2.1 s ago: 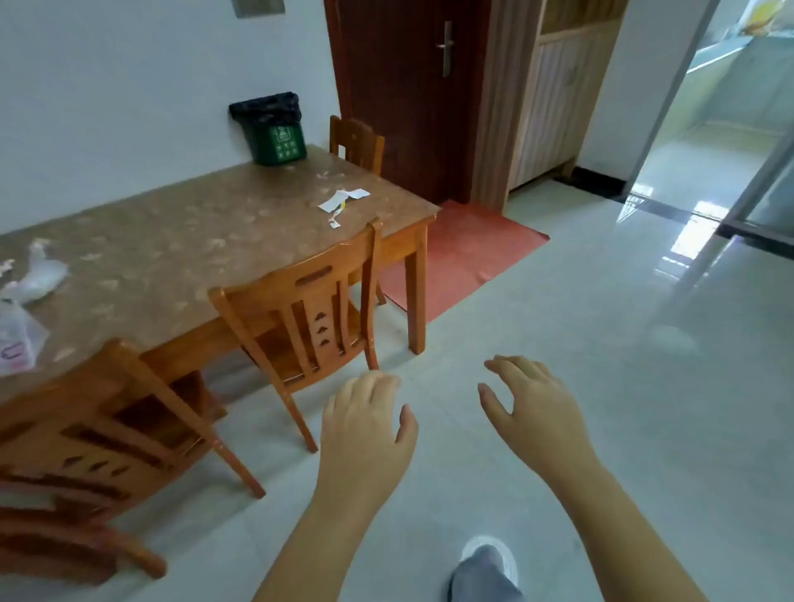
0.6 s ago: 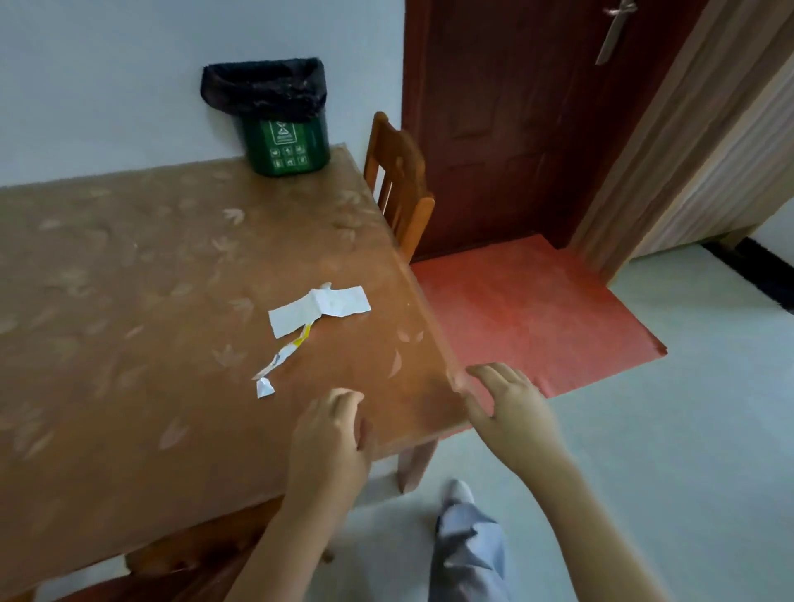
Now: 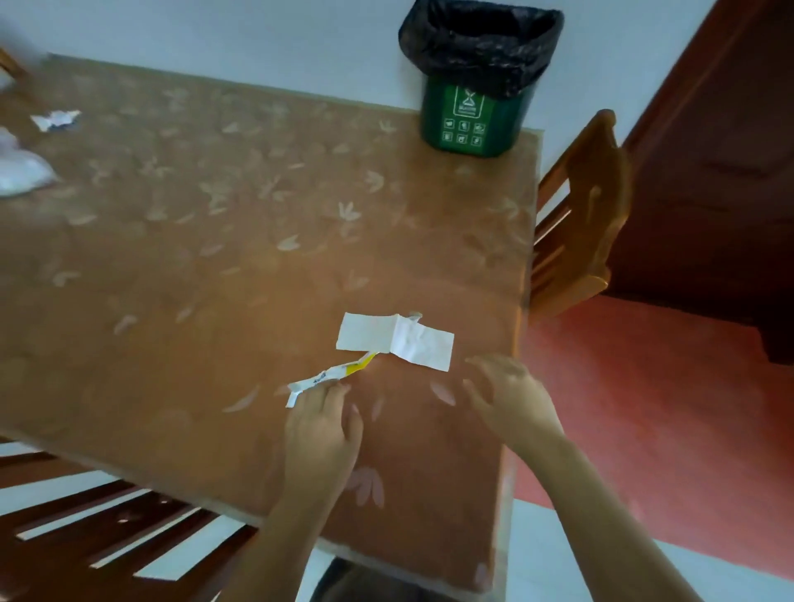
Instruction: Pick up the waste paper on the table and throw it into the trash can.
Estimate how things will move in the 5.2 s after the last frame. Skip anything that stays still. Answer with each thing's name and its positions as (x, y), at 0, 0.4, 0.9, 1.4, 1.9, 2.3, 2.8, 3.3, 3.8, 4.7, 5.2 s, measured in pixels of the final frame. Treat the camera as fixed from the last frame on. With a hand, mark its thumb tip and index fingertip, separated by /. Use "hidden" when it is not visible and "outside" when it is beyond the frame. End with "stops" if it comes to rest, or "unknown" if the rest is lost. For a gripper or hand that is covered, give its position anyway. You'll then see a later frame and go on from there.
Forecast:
white paper slip: (396, 338) (396, 338) (399, 343) (447, 371) (654, 415) outside outside outside (649, 40) hidden hidden
white and yellow paper strip: (344, 370) (344, 370) (365, 368) (362, 362) (546, 386) outside outside (749, 118) (619, 37) outside outside
left hand: (349, 406)/(347, 391) (341, 390)/(338, 378) (347, 394)/(345, 388) (351, 395)/(353, 395) (515, 403)/(521, 415) outside outside (736, 122)/(747, 114) (613, 44)/(619, 42) (509, 6)/(512, 4) outside
right hand: (467, 379)/(468, 359) (426, 349)/(424, 330) (432, 365)/(431, 362) (467, 400)/(466, 403) (658, 447)/(669, 454) outside outside outside (659, 42)/(665, 39) outside (582, 8)/outside

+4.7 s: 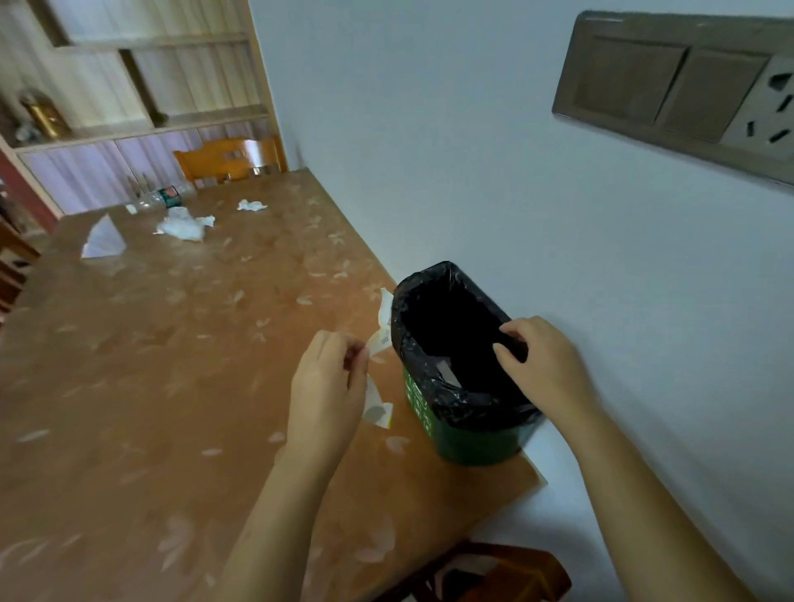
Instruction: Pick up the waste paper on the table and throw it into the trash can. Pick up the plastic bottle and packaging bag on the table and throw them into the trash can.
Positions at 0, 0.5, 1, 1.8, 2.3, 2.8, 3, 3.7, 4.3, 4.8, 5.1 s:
white and yellow paper strip: (380, 341) (469, 333) (468, 358) hidden hidden hidden hidden hidden hidden hidden hidden
left hand: (359, 351)/(362, 351) (459, 298)/(465, 305) (461, 349)/(450, 345) outside unknown
right hand: (497, 342)/(500, 326) (555, 399)/(557, 381) (556, 403)/(556, 383) (241, 596)/(237, 550) outside outside outside outside outside outside outside

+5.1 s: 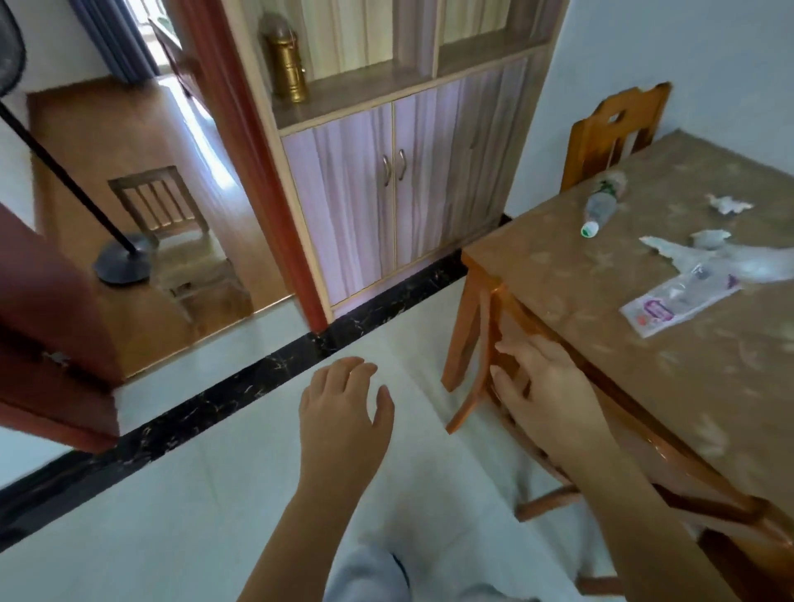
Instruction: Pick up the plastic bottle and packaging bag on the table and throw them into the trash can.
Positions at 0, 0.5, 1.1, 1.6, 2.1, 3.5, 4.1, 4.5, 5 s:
clear plastic bottle with green label: (603, 202) (603, 202) (603, 202) (603, 202) (603, 202) outside hidden hidden hidden
clear packaging bag with pink label: (680, 299) (680, 299) (680, 299) (644, 287) (635, 244) outside outside hidden hidden
left hand: (382, 391)/(373, 377) (501, 245)/(495, 243) (598, 227)/(594, 228) (573, 227)/(575, 220) (599, 235)/(589, 219) (745, 278)/(749, 257) outside unknown
right hand: (498, 372)/(501, 351) (590, 269)/(594, 258) (726, 277)/(744, 271) (693, 271)/(695, 269) (681, 229)/(683, 227) outside unknown

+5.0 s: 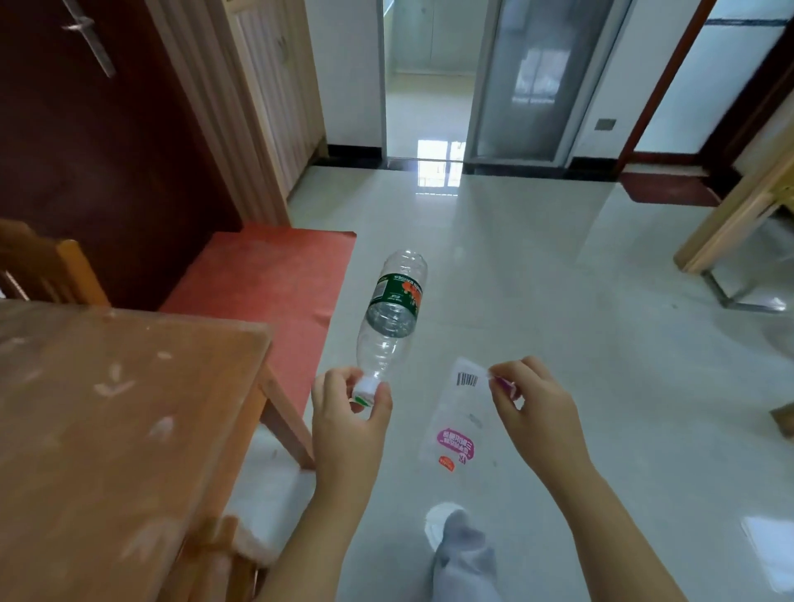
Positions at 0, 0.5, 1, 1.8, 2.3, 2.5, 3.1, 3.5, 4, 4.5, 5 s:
clear plastic bottle with green label: (392, 315) (373, 173) (255, 128) (60, 96) outside outside outside outside outside outside hidden
clear packaging bag with pink label: (459, 418) (423, 240) (303, 166) (148, 127) outside outside outside outside outside outside hidden
left hand: (384, 383)/(367, 377) (372, 218)/(361, 213) (259, 155)/(248, 151) (96, 105)/(87, 96) outside outside outside outside outside outside outside
right hand: (495, 385)/(492, 384) (440, 203)/(438, 202) (305, 133)/(302, 132) (134, 100)/(128, 96) outside outside outside outside outside outside outside

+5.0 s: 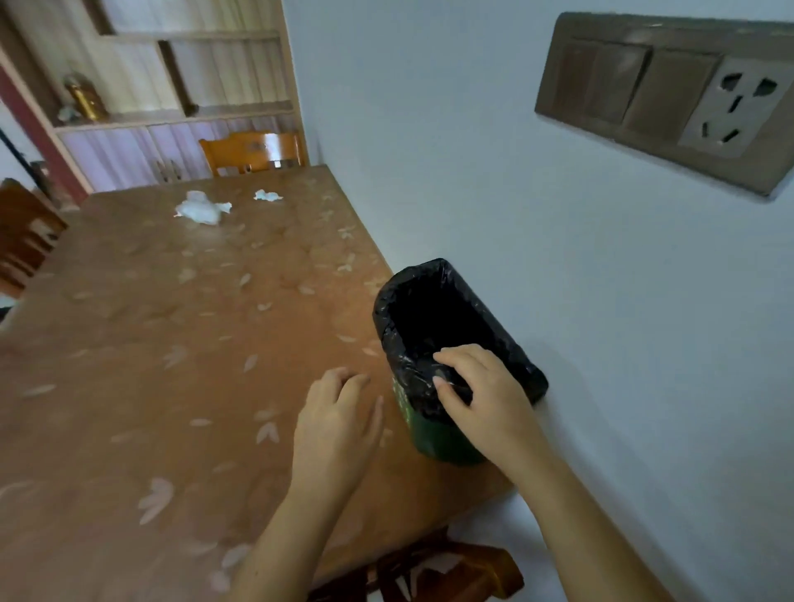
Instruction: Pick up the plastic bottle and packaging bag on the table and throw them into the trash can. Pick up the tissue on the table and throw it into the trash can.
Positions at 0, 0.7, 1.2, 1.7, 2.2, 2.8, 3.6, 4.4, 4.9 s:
left hand: (374, 403)/(364, 381) outside unknown
right hand: (437, 375)/(434, 353) outside/(37, 597) outside outside outside outside outside outside (61, 123)/(73, 126)

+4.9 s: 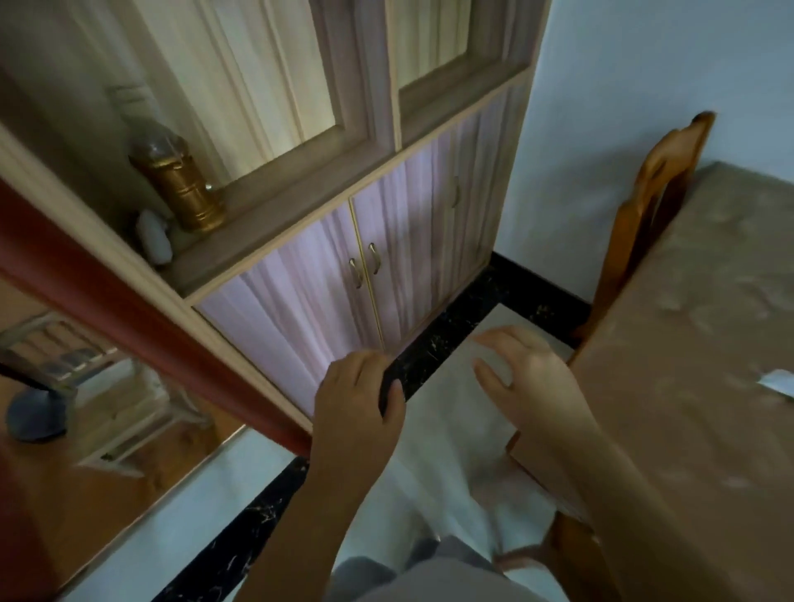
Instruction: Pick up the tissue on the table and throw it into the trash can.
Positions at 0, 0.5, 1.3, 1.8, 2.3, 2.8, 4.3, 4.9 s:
large crumpled white tissue: (779, 382) (779, 382) (779, 382) outside outside outside (578, 383) (243, 491)
small crumpled white tissue: outside outside outside outside outside outside (650, 317) (358, 491)
left hand: (397, 380)/(391, 364) (484, 227)/(486, 226) (707, 176)/(715, 183) (741, 221)/(758, 218) outside outside (646, 321)/(652, 312) (375, 489)/(367, 487)
right hand: (474, 357)/(476, 342) (550, 265)/(555, 252) (752, 313)/(773, 321) (782, 374)/(793, 385) (787, 366)/(791, 360) outside (560, 366)/(562, 360) (248, 459)/(245, 450)

